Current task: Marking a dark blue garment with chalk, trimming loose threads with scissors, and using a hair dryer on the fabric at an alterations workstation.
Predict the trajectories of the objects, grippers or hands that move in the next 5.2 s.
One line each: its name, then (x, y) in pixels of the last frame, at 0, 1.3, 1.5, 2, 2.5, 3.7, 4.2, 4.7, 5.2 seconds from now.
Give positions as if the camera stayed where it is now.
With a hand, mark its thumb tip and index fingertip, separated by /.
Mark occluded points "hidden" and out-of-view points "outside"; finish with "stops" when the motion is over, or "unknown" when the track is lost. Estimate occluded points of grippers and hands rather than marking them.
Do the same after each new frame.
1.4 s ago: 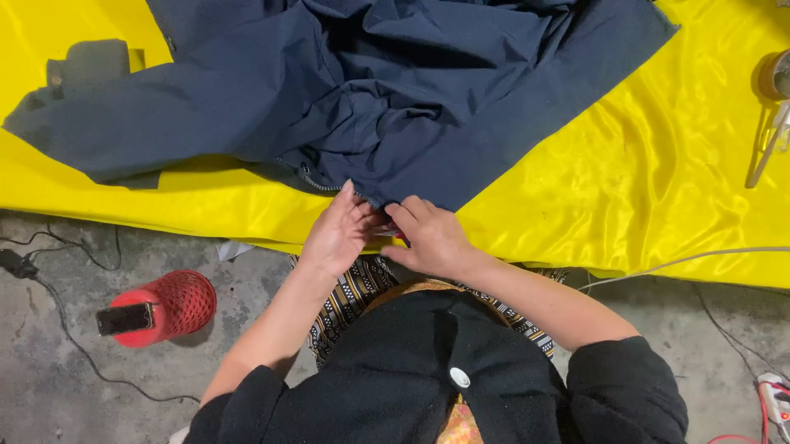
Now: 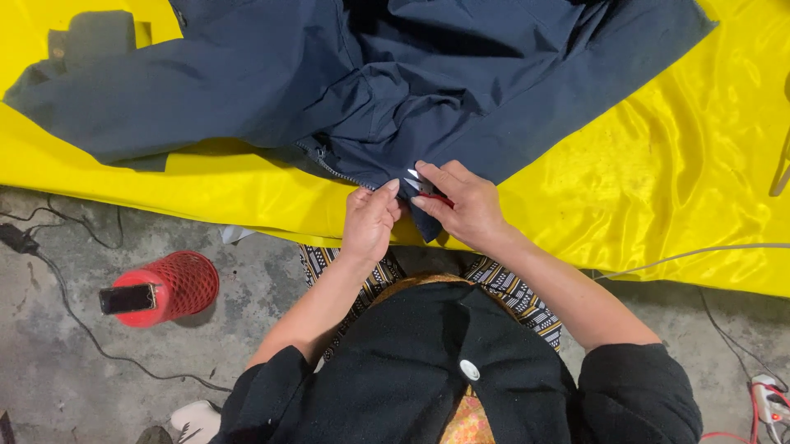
red thread snips: (430, 191) (436, 186) (452, 166) (426, 190) (441, 175) (453, 164) (435, 178) (439, 180) (460, 149)
left hand: (401, 181)/(399, 181) (407, 198)/(410, 187) (409, 195)/(415, 185) (404, 198)/(415, 195) (399, 199)/(409, 195) (414, 184)/(414, 172) (413, 190)/(415, 180) stops
right hand: (417, 200)/(418, 169) (418, 177)/(420, 176) (427, 180)/(434, 144) (414, 201)/(409, 173) (432, 185)/(425, 164) (438, 185)/(440, 147) (426, 186)/(420, 160) (416, 170)/(414, 167) (429, 151)/(437, 155)

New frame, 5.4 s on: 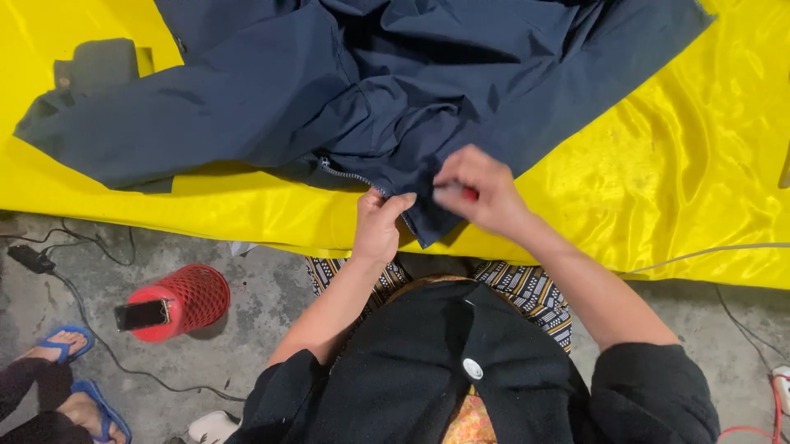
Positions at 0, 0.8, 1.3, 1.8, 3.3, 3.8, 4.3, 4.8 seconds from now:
red thread snips: (463, 192) (438, 191) (452, 181) (455, 178) (485, 185) (491, 164) (502, 171) (474, 179)
left hand: (413, 195)/(409, 176) (404, 192)/(392, 168) (406, 191)/(394, 162) (407, 186)/(394, 155) (418, 169)/(429, 161) (430, 181)/(430, 160) (450, 164)/(424, 142) (436, 165)/(419, 142)
right hand: (432, 195)/(436, 186) (430, 200)/(424, 178) (435, 190)/(433, 167) (433, 168)/(431, 168) (454, 186)/(465, 183) (456, 171)/(469, 160) (466, 175)/(483, 168) (455, 186)/(460, 159)

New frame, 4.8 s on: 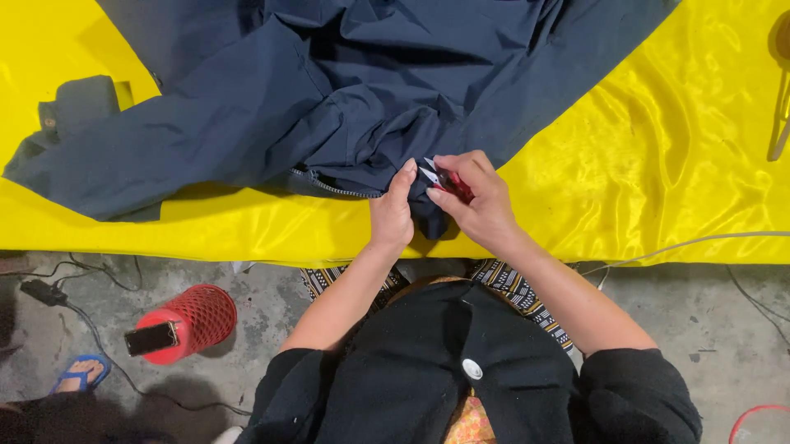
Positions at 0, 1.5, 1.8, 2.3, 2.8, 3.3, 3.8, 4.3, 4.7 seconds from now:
red thread snips: (451, 181) (470, 170) (474, 177) (487, 183) (487, 146) (502, 157) (476, 163) (467, 165) (481, 169)
left hand: (414, 169)/(397, 148) (418, 170)/(400, 142) (418, 176)/(411, 151) (437, 142)/(442, 139) (439, 156)/(436, 146) (442, 162)/(427, 143) (443, 172)/(417, 145) (443, 174)/(415, 145) (439, 175)/(430, 155)
right hand: (432, 189)/(435, 163) (446, 154)/(449, 158) (445, 177)/(470, 167) (448, 183)/(470, 175) (451, 141)/(468, 146) (470, 154)/(488, 127) (453, 170)/(460, 143) (459, 174)/(459, 150) (460, 149)/(467, 144)

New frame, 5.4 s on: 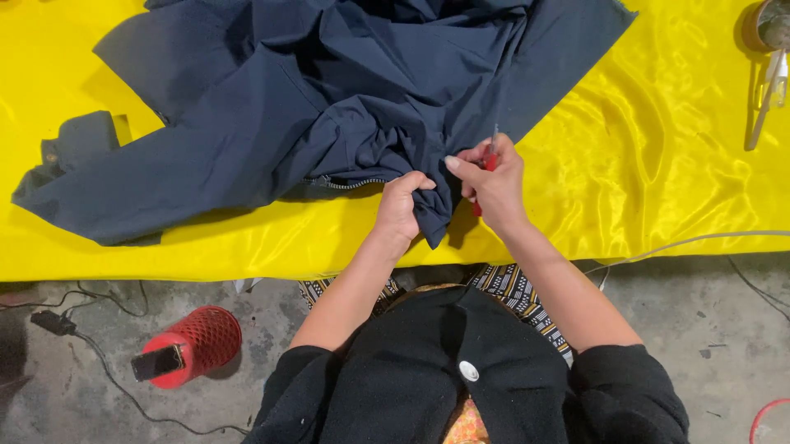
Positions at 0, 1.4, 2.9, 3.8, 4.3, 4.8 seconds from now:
red thread snips: (489, 164) (472, 160) (514, 139) (488, 138) (461, 168) (436, 196)
left hand: (430, 189)/(427, 170) (424, 167)/(427, 152) (401, 246)/(382, 219) (405, 251)/(388, 221) (363, 236)/(371, 243) (378, 239)/(381, 241)
right hand: (447, 157)/(472, 153) (441, 156)/(446, 128) (493, 147)/(487, 138) (463, 129)/(456, 116) (410, 204)/(399, 190) (409, 199)/(398, 192)

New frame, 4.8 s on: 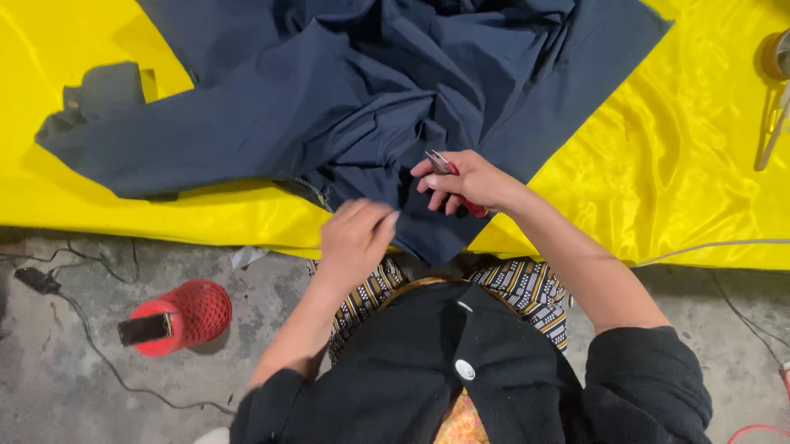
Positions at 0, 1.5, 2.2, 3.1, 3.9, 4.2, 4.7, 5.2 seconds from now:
red thread snips: (454, 181) (739, 127) stops
wooden clothes brush: hidden outside outside (760, 71) (491, 157) (486, 147) (525, 107) (470, 155)
left hand: (396, 214)/(397, 218) (433, 233)/(404, 157) (411, 233)/(388, 182) (425, 241)/(385, 183) (426, 250)/(385, 186) (422, 258)/(386, 190) (439, 176)/(438, 115) (433, 167)/(435, 118)
right hand: (426, 182)/(415, 174) (458, 157)/(454, 120) (763, 65)/(778, 49) (718, 68)/(758, 38) (482, 170)/(482, 150) (481, 167)/(471, 149) (508, 125)/(509, 98) (460, 176)/(452, 154)

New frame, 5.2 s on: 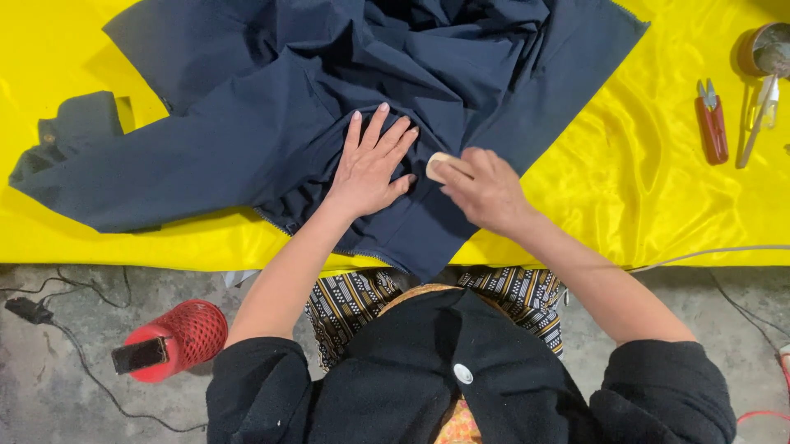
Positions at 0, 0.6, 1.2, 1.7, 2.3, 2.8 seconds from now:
wooden clothes brush: (449, 170) (459, 168) (485, 156) outside outside outside
left hand: (416, 178)/(415, 130) (405, 157)/(417, 129) (413, 167)/(416, 131) (465, 248)/(483, 189) (473, 271)/(494, 211) (391, 255)/(412, 228)
right hand: (444, 186)/(434, 166) (460, 189)/(454, 171) (483, 174)/(474, 157) outside (482, 160)/(474, 124) (556, 136)/(564, 97)

